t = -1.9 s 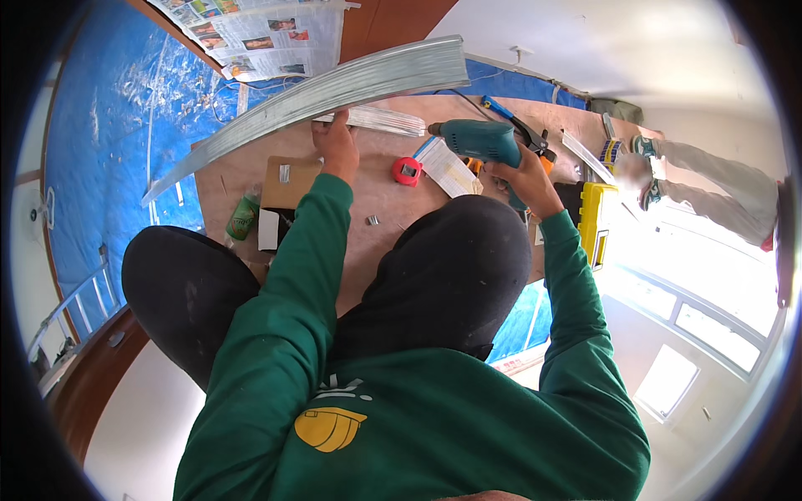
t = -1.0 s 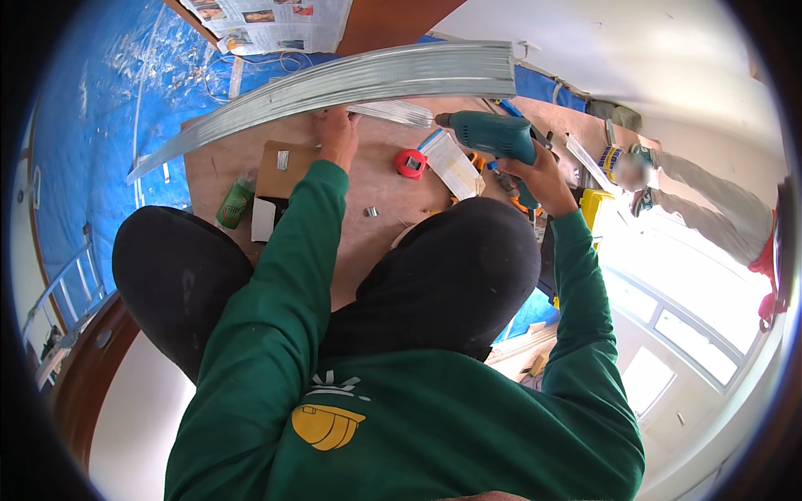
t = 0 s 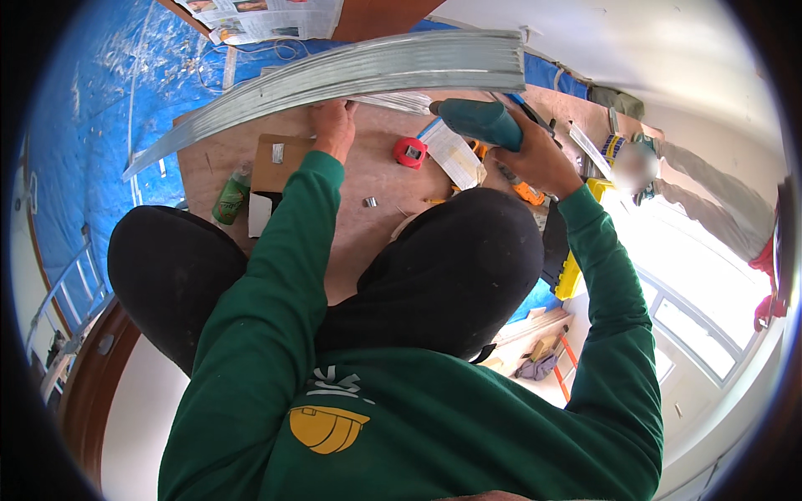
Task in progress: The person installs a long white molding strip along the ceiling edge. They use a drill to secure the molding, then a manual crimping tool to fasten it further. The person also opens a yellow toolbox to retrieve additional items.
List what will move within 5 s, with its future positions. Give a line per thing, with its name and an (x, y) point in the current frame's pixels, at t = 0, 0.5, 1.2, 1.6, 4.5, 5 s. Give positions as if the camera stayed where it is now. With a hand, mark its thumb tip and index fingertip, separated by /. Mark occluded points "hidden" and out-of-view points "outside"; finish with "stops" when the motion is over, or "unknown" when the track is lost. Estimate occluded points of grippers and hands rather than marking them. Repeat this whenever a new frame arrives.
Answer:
teal corded electric drill: (481, 121) (479, 122) (555, 160) (584, 193) hidden hidden
short silver metal channel piece: (378, 100) (379, 99) (371, 98) (383, 115) (584, 154) (490, 182)
left hand: (345, 83)/(332, 76) (347, 84)/(324, 74) (326, 83)/(327, 78) (407, 73)/(398, 74) (566, 168)/(579, 130) (456, 233)/(445, 171)
right hand: (496, 154)/(498, 116) (494, 152)/(494, 123) (552, 196)/(565, 169) (571, 206)/(579, 202) unknown

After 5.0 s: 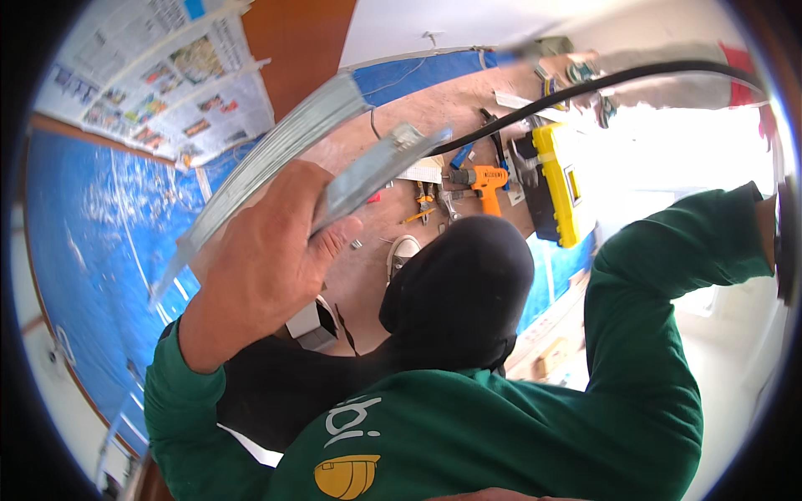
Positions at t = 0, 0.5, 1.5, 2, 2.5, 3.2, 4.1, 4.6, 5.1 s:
short silver metal channel piece: (363, 179) (271, 258) hidden hidden hidden hidden hidden hidden hidden
left hand: (357, 222)/(333, 188) (288, 269)/(269, 241) unknown

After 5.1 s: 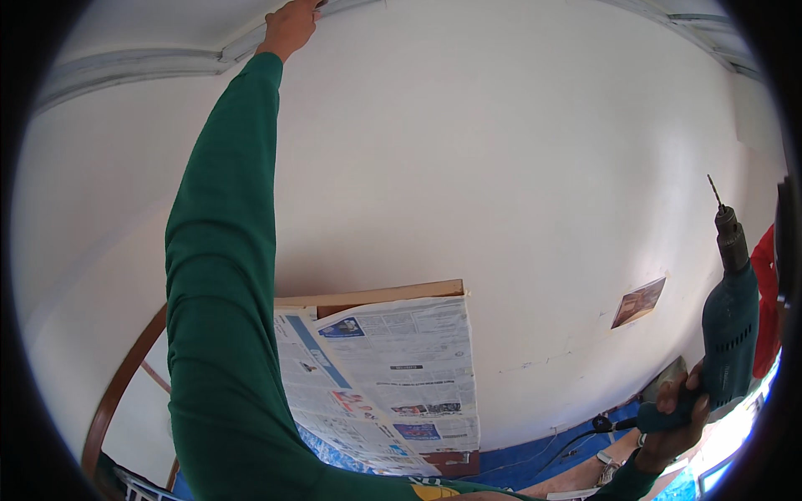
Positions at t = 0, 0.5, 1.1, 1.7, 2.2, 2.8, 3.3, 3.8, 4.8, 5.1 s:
teal corded electric drill: (728, 336) (713, 327) (590, 147) (427, 56) (424, 55) (417, 61) (419, 59) (413, 59) (405, 62) (403, 55)
short silver metal channel piece: (288, 19) (291, 12) (301, 8) (302, 6) stops
left hand: (313, 10)/outside outside (307, 11)/outside (301, 14)/outside stops
right hand: (704, 396)/(696, 375) (700, 384)/(689, 362) (612, 179)/(584, 161) (424, 54)/(413, 56) (421, 53)/(411, 55) (416, 60)/(407, 61) (418, 58)/(406, 60) (413, 58)/(402, 60) (405, 62)/(393, 65) (404, 52)/(390, 54)

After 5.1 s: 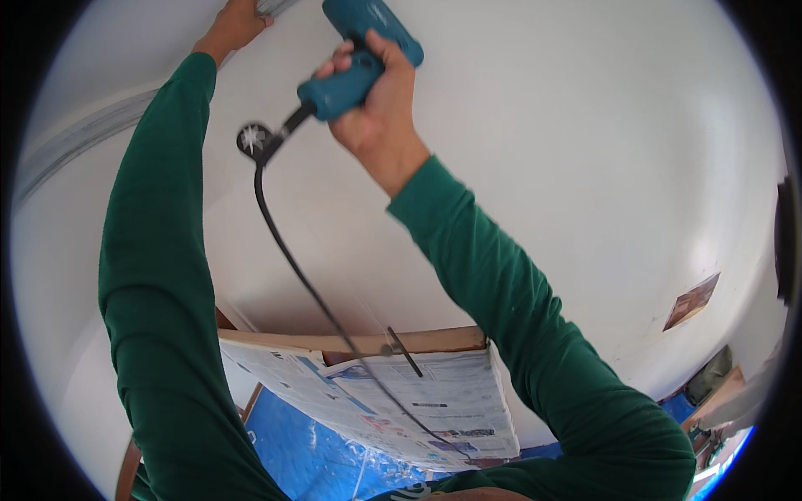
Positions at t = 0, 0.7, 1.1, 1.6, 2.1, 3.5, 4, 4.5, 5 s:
teal corded electric drill: (368, 41) (409, 95) (291, 200) (227, 160) (217, 163) (215, 162) stops
short silver metal channel piece: (266, 8) (227, 44) (207, 67) (156, 92) (148, 98) (147, 99) (143, 97) (146, 101) (152, 97)
right hand: (367, 37)/(353, 44) (410, 92)/(393, 96) (278, 207)/(270, 209) (216, 166)/(210, 167) (208, 168)/(203, 171) (206, 167)/(202, 170) stops

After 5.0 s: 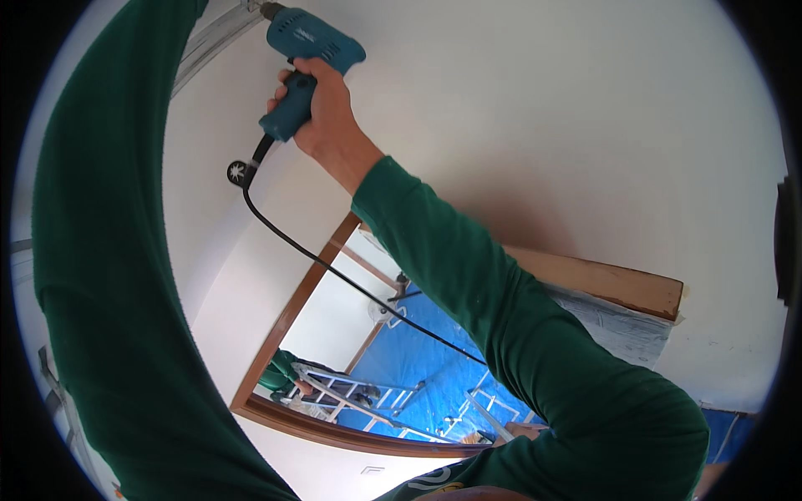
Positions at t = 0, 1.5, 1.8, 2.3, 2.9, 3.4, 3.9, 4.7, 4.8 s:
teal corded electric drill: (311, 50) (599, 444) (631, 496) outside outside (673, 478) (664, 485) (650, 496) (650, 496)
short silver metal channel piece: (218, 28) (432, 206) (533, 399) (558, 449) (549, 442) (538, 451) (537, 454) (579, 448) (582, 449)
left hand: outside (443, 287)/(428, 220) (518, 417)/(548, 383) (555, 459)/(558, 444) (561, 449)/(551, 445) (549, 455)/(537, 455) (546, 458)/(534, 460) (588, 450)/(577, 449) (591, 450)/(580, 449)
right hand: (301, 62)/(296, 66) (593, 477)/(600, 458) outside outside outside (671, 486)/(676, 486) (651, 488)/(652, 489) (659, 500)/outside outside

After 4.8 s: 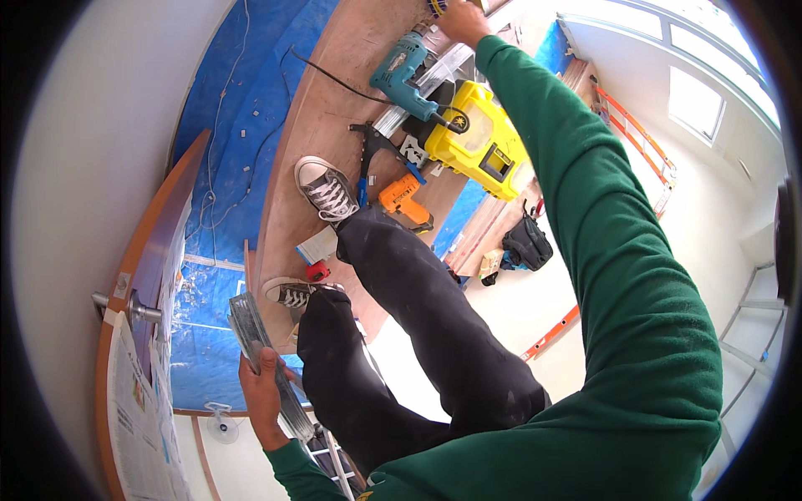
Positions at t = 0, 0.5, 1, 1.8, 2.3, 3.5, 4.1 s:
short silver metal channel piece: (268, 363) (262, 337) (268, 348) (284, 386) (304, 401) (345, 296) (348, 290)
small open yellow cardboard box of fasteners: (441, 6) (413, 12) (384, 20) (395, 21) (395, 21) (395, 21) hidden
small clear plastic bag of fasteners: hidden hidden hidden (470, 30) (524, 172) (490, 165) (490, 165)
left hand: (267, 347)/(268, 349) (263, 320)/(263, 325) (270, 331)/(272, 337) (290, 378)/(288, 369) (311, 389)/(305, 377) (363, 289)/(340, 277) (368, 284)/(347, 274)
right hand: (441, 20)/(444, 18) outside (407, 8)/outside (485, 38)/(482, 26) (520, 172)/(526, 164) (415, 15)/(415, 12) (408, 11)/(411, 12)

